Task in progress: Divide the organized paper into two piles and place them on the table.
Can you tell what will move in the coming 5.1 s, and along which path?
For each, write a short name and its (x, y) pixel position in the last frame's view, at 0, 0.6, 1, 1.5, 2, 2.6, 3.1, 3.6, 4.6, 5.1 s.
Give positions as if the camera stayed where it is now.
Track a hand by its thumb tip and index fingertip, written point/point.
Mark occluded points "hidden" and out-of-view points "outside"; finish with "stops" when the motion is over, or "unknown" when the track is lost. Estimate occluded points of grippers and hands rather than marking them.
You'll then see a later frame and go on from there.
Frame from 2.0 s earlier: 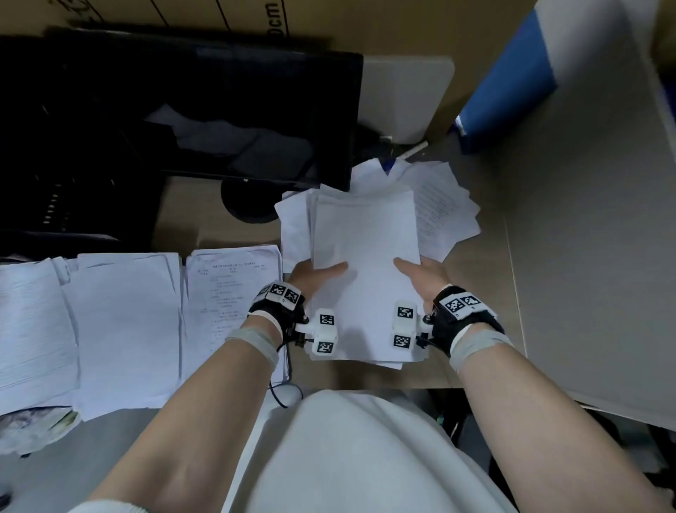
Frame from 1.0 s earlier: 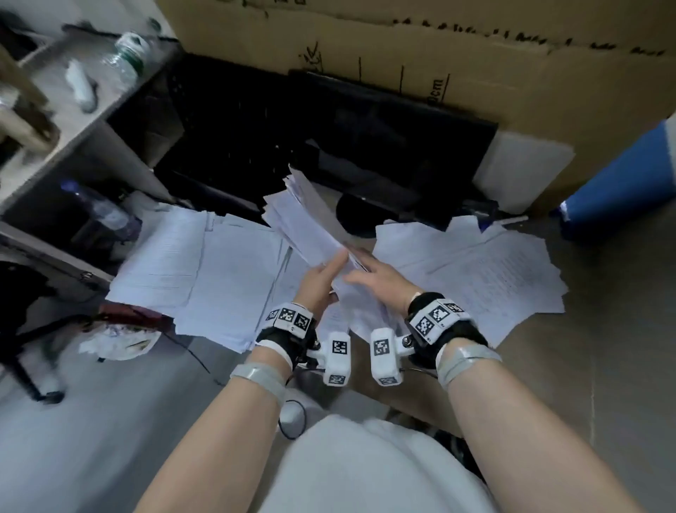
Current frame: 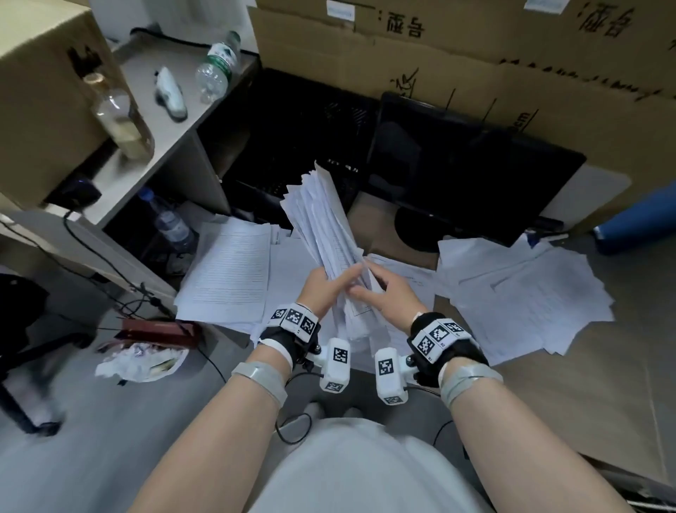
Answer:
bundle of white papers: (333, 243) (261, 263) (186, 239) (187, 227) (217, 228) (257, 259) (287, 253) (275, 264) (248, 237) (267, 242)
sheet with printed table: hidden (315, 253) (285, 254) (251, 269) (237, 266) (220, 264) stops
blank white sheet: hidden hidden hidden hidden (252, 217) (318, 286) (330, 250) (330, 250) hidden hidden
blank white sheet: hidden hidden hidden hidden hidden hidden hidden (316, 267) (322, 254) (322, 254)
left hand: (358, 265)/(358, 264) (276, 286)/(273, 288) (199, 256)/(194, 272) (188, 239)/(176, 253) (216, 232)/(213, 250) (244, 257)/(239, 273) (276, 249)/(288, 261) (274, 271)/(277, 281) (238, 230)/(258, 248) (283, 250)/(291, 254)
right hand: (354, 287)/(357, 260) (340, 284)/(334, 290) (304, 285)/(299, 294) (246, 283)/(262, 286) (248, 250)/(254, 255) (338, 315)/(347, 322) (298, 265)/(307, 260) (327, 282)/(329, 291) (233, 260)/(262, 246) (268, 271)/(275, 253)

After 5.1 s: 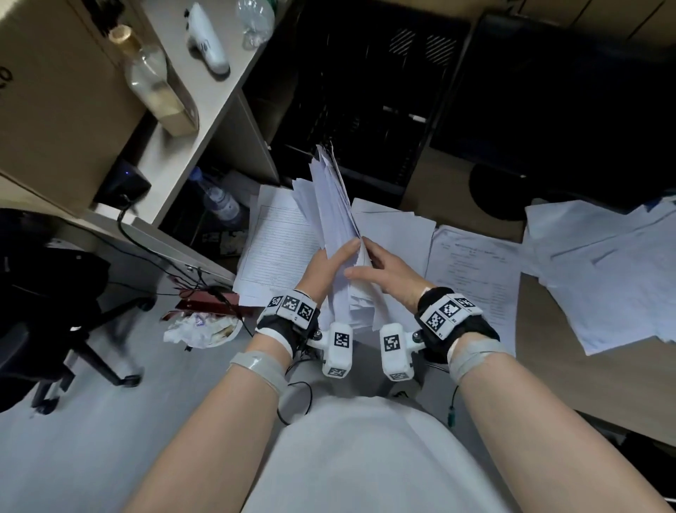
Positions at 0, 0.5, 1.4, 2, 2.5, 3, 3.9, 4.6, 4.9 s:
bundle of white papers: (338, 233) (334, 230) (299, 213) (340, 241) (312, 212) (287, 165) (233, 224) (281, 219) (346, 222)
sheet with printed table: hidden hidden hidden hidden (411, 163) (354, 182) (332, 261) (278, 245) (278, 245)
left hand: (359, 242)/(364, 243) (358, 241)/(361, 243) (311, 207)/(330, 227) (357, 247)/(365, 253) (316, 237)/(317, 240) (307, 214)/(309, 214) (230, 256)/(235, 264) (270, 236)/(274, 257) (329, 228)/(343, 231)
right hand: (344, 270)/(346, 243) (349, 256)/(352, 227) (301, 250)/(324, 212) (360, 268)/(355, 245) (454, 202)/(447, 210) (298, 249)/(298, 222) (352, 274)/(352, 275) (293, 251)/(311, 223) (342, 294)/(367, 230)

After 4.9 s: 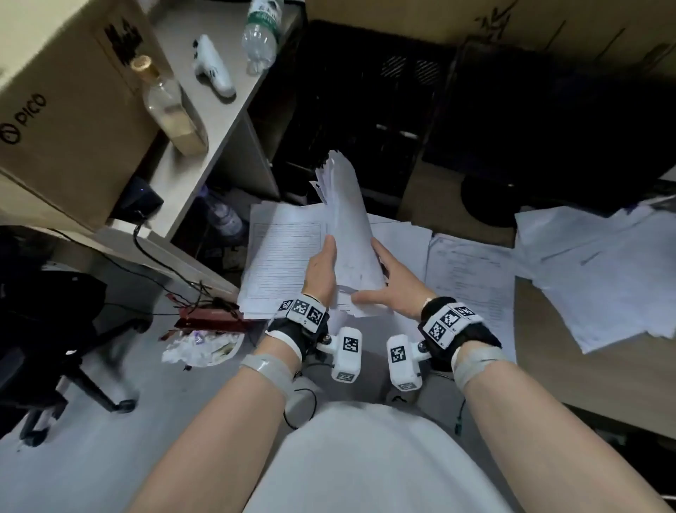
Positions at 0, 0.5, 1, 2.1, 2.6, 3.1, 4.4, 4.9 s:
bundle of white papers: (349, 231) (391, 249) (417, 236) (391, 242) (425, 258) (430, 256) (335, 233) (421, 210)
text sheet with yellow highlights: hidden hidden (451, 251) (435, 274) (471, 299) (479, 290) stops
blank white sheet: hidden hidden hidden hidden hidden (497, 278) (372, 245) (372, 245)
left hand: (333, 236)/(346, 239) (398, 251)/(403, 266) (423, 252)/(417, 263) (377, 271)/(378, 275) (412, 272)/(412, 290) (412, 275)/(405, 298) (324, 239)/(324, 264) (404, 249)/(401, 247)
right hand: (348, 299)/(368, 238) (415, 276)/(409, 256) (427, 286)/(439, 270) (480, 326)/(474, 322) (505, 333)/(523, 346) (483, 305)/(502, 318) (371, 256)/(382, 258) (410, 247)/(406, 244)

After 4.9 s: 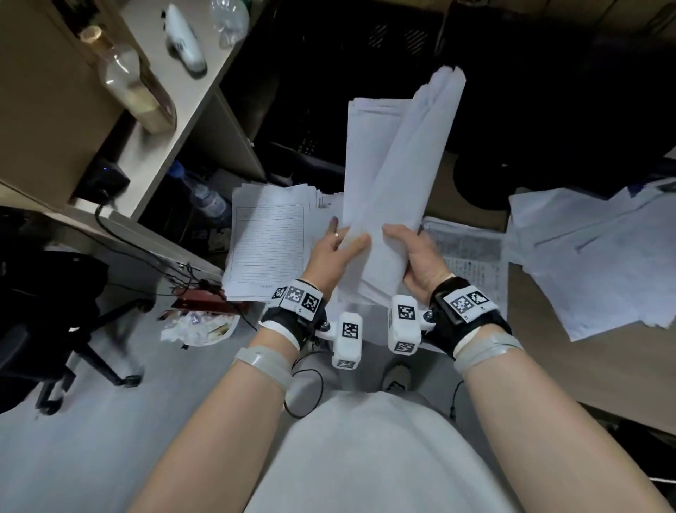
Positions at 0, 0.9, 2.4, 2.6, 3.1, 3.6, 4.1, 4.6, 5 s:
bundle of white papers: (393, 190) (400, 219) (224, 203) (254, 197) (310, 190) (345, 224) (336, 226) (327, 233) (313, 226)
sheet with printed table: hidden hidden (303, 242) (267, 240) stops
blank white sheet: hidden hidden hidden hidden hidden hidden (381, 224) (357, 241) (355, 224)
left hand: (373, 231)/(373, 229) (387, 221)/(406, 236) (219, 235)/(207, 249) (248, 214)/(247, 242) (306, 209)/(313, 234) (332, 245)/(346, 258) (329, 255)/(319, 270) (309, 258)/(313, 268) (295, 248)/(285, 260)
right hand: (381, 228)/(381, 226) (405, 267)/(418, 218) (282, 241)/(310, 232) (260, 240)/(282, 210) (309, 254)/(338, 206) (350, 301)/(365, 244) (390, 246)/(386, 255) (363, 275)/(376, 281) (381, 297)/(399, 295)

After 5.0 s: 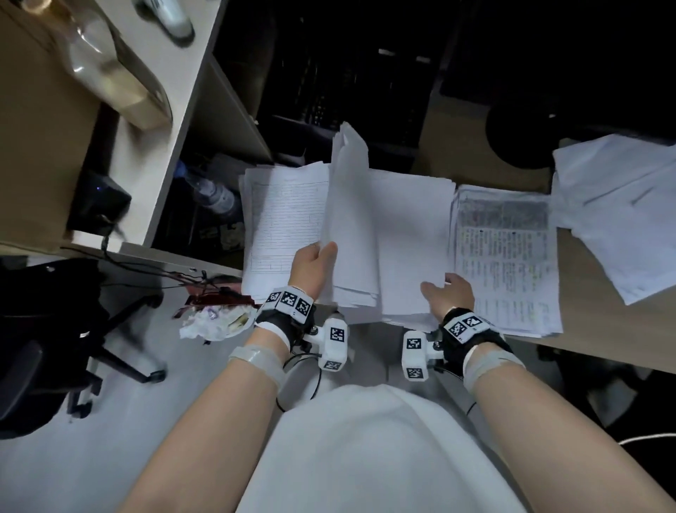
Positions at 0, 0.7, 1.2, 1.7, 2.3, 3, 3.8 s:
bundle of white papers: (352, 220) (393, 202) (440, 208) (395, 233) (348, 229) (402, 222) (400, 235)
blank white sheet: hidden hidden hidden (496, 254) (462, 221) stops
left hand: (333, 247)/(326, 263) (382, 212)/(395, 221) (425, 237)/(421, 262) (372, 259)/(366, 280) (340, 229)/(339, 251) (386, 239)/(385, 264) (387, 260)/(386, 260)
right hand: (429, 286)/(445, 279) (422, 232)/(413, 216) (465, 252)/(476, 210) (478, 271)/(473, 265) (403, 246)/(423, 233) (417, 233)/(426, 212) (442, 249)/(431, 255)

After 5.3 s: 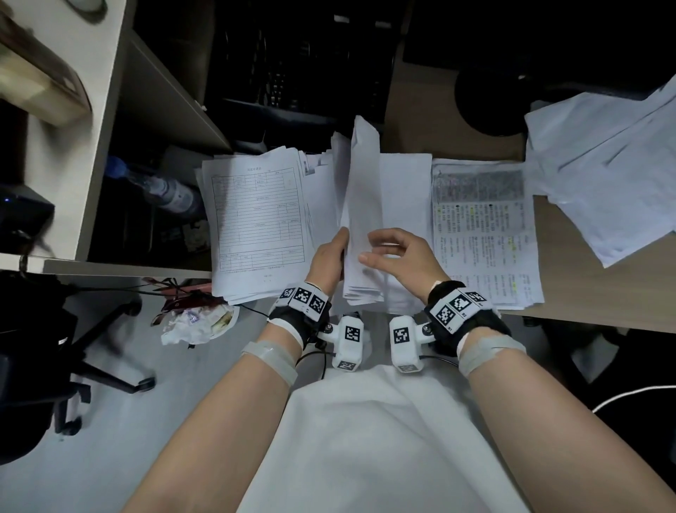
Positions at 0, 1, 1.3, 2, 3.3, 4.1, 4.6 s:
bundle of white papers: (361, 212) (347, 216) (356, 215) (354, 211) (364, 213) (399, 236) (372, 240)
blank white sheet: hidden (386, 214) (397, 204) (397, 204) (397, 204) hidden hidden
left hand: (344, 228)/(363, 250) (340, 244)/(328, 264) (352, 244)/(345, 268) (341, 225)/(349, 245) (370, 246)/(369, 249) (382, 280)/(385, 300) (349, 282)/(352, 293)
right hand: (361, 256)/(370, 236) (419, 260)/(431, 250) (367, 266)/(379, 236) (365, 290)/(379, 229) (402, 244)/(400, 244) (461, 288)/(463, 275) (442, 278)/(445, 279)

